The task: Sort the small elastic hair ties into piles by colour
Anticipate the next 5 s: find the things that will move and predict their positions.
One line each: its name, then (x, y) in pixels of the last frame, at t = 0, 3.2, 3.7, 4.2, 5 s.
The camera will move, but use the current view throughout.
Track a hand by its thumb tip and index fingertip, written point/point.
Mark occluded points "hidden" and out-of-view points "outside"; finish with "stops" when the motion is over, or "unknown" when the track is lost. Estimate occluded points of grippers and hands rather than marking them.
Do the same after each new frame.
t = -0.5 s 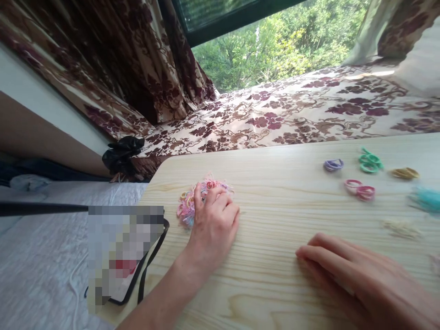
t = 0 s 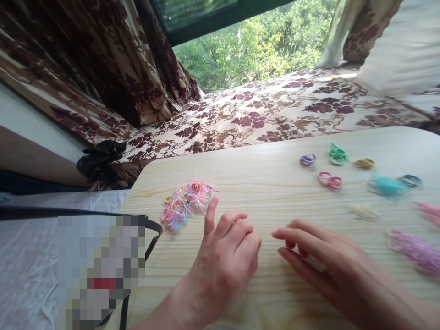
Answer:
coral red hair tie: (195, 188) (196, 189) (165, 200) (230, 220) (283, 235)
left hand: (254, 238)/(258, 245) (192, 186)/(198, 187) (162, 200)/(170, 202) (226, 214)/(230, 224) (272, 234)/(282, 238)

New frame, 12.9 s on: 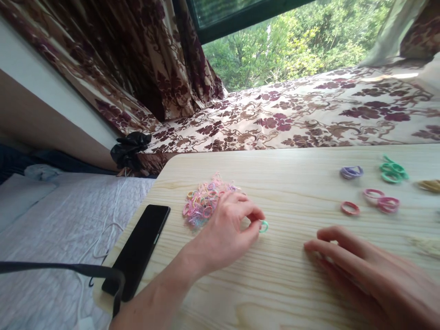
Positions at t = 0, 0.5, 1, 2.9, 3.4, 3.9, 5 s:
mint green hair tie: (263, 226) (263, 223) (292, 238) hidden hidden hidden hidden
coral red hair tie: hidden hidden hidden hidden hidden (257, 238) (363, 208)
left hand: (255, 217)/(261, 222) (254, 220)/(259, 224) (287, 237)/(289, 246) (198, 209)/(203, 209) (203, 208)/(203, 212) (250, 223)/(249, 230) (282, 232)/(286, 241)

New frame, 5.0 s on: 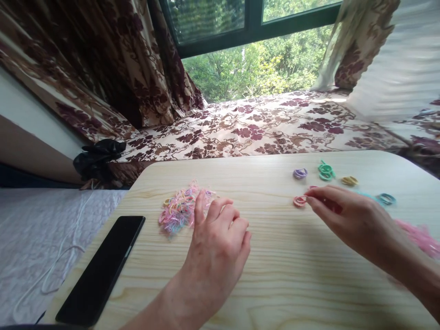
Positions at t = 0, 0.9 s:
coral red hair tie: (302, 199) (307, 206)
left hand: (244, 225)/(249, 232) (174, 225)/(178, 226)

